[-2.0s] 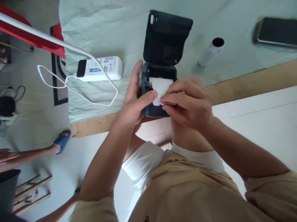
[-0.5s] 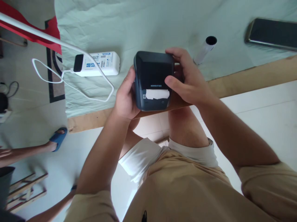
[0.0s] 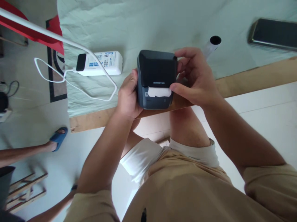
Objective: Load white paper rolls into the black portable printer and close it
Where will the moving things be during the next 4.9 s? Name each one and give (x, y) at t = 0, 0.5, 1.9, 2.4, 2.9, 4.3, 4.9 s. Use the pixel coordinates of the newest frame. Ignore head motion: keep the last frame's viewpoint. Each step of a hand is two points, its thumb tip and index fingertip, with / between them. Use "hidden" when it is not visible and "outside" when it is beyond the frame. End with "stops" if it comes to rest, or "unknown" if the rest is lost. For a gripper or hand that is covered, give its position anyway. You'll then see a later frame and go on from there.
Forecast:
black portable printer: (157, 80) (156, 81) (158, 82) (158, 83) (158, 84) (159, 91) (159, 90)
white paper roll with narrow core: hidden (158, 76) hidden (183, 72) stops
white paper roll with wide black core: (212, 47) (212, 47) (212, 47) (212, 47) (212, 47) (232, 72) (170, 53)
left hand: (136, 64)/(149, 70) (136, 59)/(152, 68) (145, 69)/(152, 72) (151, 72)/(150, 67) (153, 71)/(150, 68) (148, 68)/(152, 67) (145, 77)/(146, 69)
right hand: (168, 89)/(173, 56) (190, 29)/(202, 43) unknown

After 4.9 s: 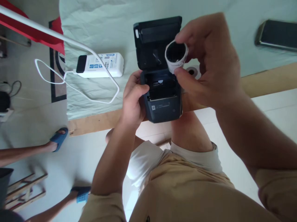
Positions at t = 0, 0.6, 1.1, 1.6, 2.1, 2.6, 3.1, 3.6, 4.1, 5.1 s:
black portable printer: (162, 94) (163, 93) (163, 93) (163, 93) (163, 93) (163, 93) (163, 92) (163, 92) (162, 90) (160, 87)
white paper roll with wide black core: (176, 57) (166, 81) (164, 81) (165, 74) (165, 73) (165, 76) (163, 73) (168, 74) (168, 75) (162, 84)
left hand: (147, 81)/(149, 72) (150, 79)/(153, 73) (159, 79)/(153, 74) (158, 83)/(153, 67) (159, 81)/(153, 68) (156, 83)/(153, 67) (159, 82)/(154, 66) (160, 85)/(153, 66) (156, 84)/(151, 66) (150, 82)/(146, 63)
right hand: (180, 72)/(170, 50) (174, 78)/(161, 76) (168, 85)/(159, 76) (170, 81)/(163, 70) (170, 83)/(155, 55) (165, 84)/(152, 70) (164, 78)/(155, 67) (168, 81)/(162, 75) (166, 77)/(161, 76) (171, 92)/(168, 91)

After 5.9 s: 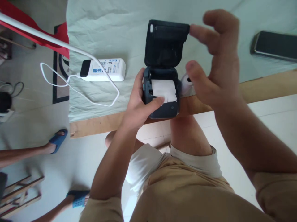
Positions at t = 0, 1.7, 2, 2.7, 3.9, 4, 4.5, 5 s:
white paper roll with wide black core: (164, 89) (161, 91) (160, 83) hidden (228, 64) stops
left hand: (167, 95)/(151, 68) (136, 72)/(149, 79) (129, 72)/(153, 76) (143, 76)/(153, 86) (142, 74)/(155, 83) stops
right hand: (191, 67)/(193, 29) (182, 82)/(180, 70) (199, 53)/(191, 56) unknown

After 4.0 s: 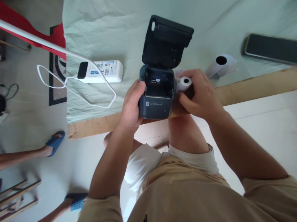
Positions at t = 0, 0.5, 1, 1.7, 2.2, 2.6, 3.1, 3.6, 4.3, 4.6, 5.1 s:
white paper roll with narrow core: (183, 84) (186, 81) (186, 80) (159, 81) (159, 89) hidden hidden hidden (159, 86) (160, 86) (194, 78)
left hand: (138, 76)/(151, 84) (137, 74)/(152, 84) (137, 75)/(152, 83) (146, 79)/(152, 82) (162, 96)/(151, 79) (161, 96)/(150, 76) (147, 80)/(152, 79) (135, 76)/(149, 79) (129, 69)/(155, 77) (148, 79)/(156, 83) (142, 77)/(153, 80)
right hand: (182, 93)/(179, 78) (185, 89)/(181, 69) (182, 88)/(180, 69) (164, 84)/(160, 89) (174, 84)/(178, 62) (182, 68)/(180, 56) (158, 87)/(158, 69) (170, 78)/(166, 68) (192, 41)/(188, 50) (160, 87)/(160, 81) (187, 87)/(185, 78)

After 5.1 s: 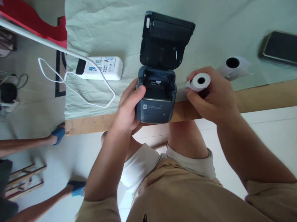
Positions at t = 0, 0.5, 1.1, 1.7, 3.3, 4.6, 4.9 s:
white paper roll with narrow core: (198, 83) (189, 77) stops
white paper roll with wide black core: (229, 67) (229, 67) (172, 76) (154, 92) hidden hidden hidden
left hand: (139, 79)/(152, 82) (143, 81)/(152, 84) (144, 81)/(152, 83) (149, 93)/(143, 73) (152, 87)/(151, 83) unknown
right hand: (190, 91)/(188, 81) (215, 83)/(242, 42) (172, 86)/(174, 62) (156, 106)/(158, 106) (169, 84)/(183, 104) (195, 79)/(203, 96) (173, 88)/(168, 74)

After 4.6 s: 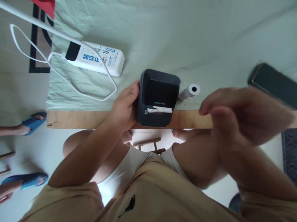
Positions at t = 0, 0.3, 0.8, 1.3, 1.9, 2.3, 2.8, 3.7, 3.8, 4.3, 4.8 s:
black portable printer: hidden (156, 98) (152, 96) (149, 99) (151, 99) (156, 97) (155, 99) (153, 101) stops
white paper roll with narrow core: (189, 92) (189, 92) (189, 92) (189, 92) (189, 92) (189, 92) (186, 91) (165, 89) (163, 90) (153, 98) (155, 100)
white paper roll with wide black core: hidden hidden (155, 94) (153, 94) (246, 48) (208, 74) (212, 74) stops
right hand: (199, 106)/(202, 120) (176, 103)/(173, 90) (175, 75)/(170, 64) (160, 93)/(161, 95) (174, 87)/(171, 78) (197, 84)/(204, 65) (182, 99)/(181, 82) (169, 93)/(165, 90) (165, 92)/(164, 92) (157, 106)/(160, 112) unknown

